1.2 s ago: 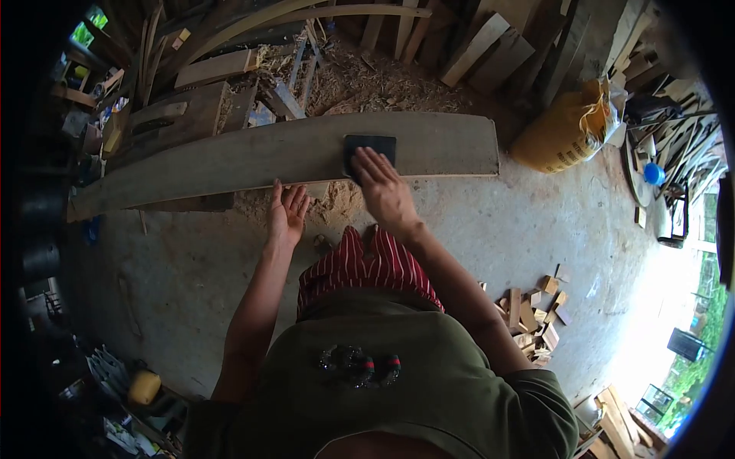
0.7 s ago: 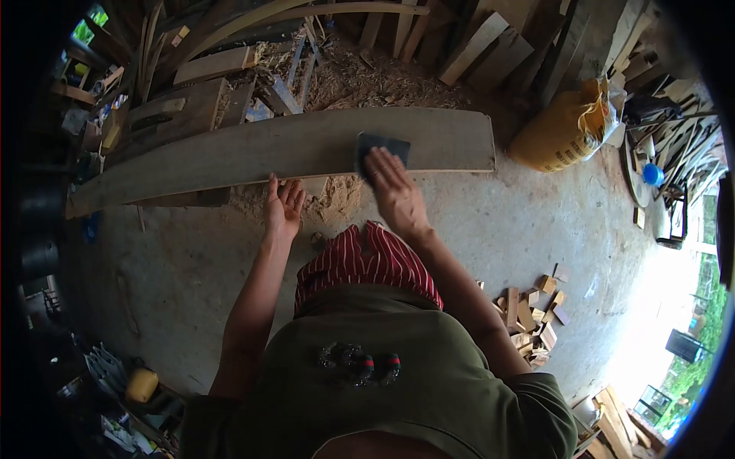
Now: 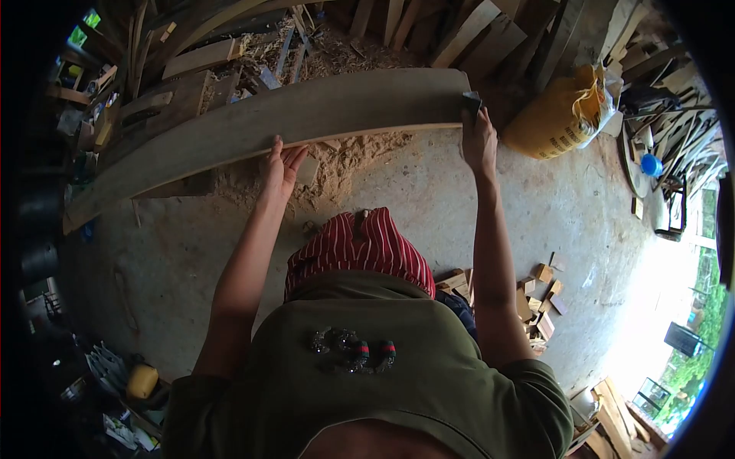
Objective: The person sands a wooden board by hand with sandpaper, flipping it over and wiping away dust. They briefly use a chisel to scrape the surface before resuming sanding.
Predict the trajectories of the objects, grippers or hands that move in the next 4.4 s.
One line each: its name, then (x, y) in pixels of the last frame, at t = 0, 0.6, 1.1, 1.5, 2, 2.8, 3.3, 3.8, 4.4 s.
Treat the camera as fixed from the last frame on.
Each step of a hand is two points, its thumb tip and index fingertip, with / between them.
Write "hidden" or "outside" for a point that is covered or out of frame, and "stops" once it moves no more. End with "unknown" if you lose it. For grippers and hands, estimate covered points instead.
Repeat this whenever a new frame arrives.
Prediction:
long wooden board: (276, 118) (283, 114) (281, 116) (276, 120) (277, 118) (272, 120) (259, 125) (215, 141) (205, 141)
dark sandpaper sheet: (471, 107) (473, 76) (502, 103) (498, 123) (460, 137) (465, 70) (487, 101) (447, 100) (421, 103)
left hand: (278, 139)/(281, 137) (276, 136)/(279, 133) (276, 139)/(278, 137) (276, 139)/(282, 140) (276, 138)/(279, 138) (277, 138)/(287, 140) (278, 138)/(285, 144) (238, 159)/(249, 157) (228, 153)/(236, 156)
right hand: (468, 114)/(468, 101) (471, 78)/(468, 80) (501, 115)/(493, 117) (497, 123)/(489, 120) (453, 140)/(447, 138) (467, 86)/(465, 79) (485, 119)/(486, 104) (444, 120)/(439, 98) (419, 123)/(411, 102)

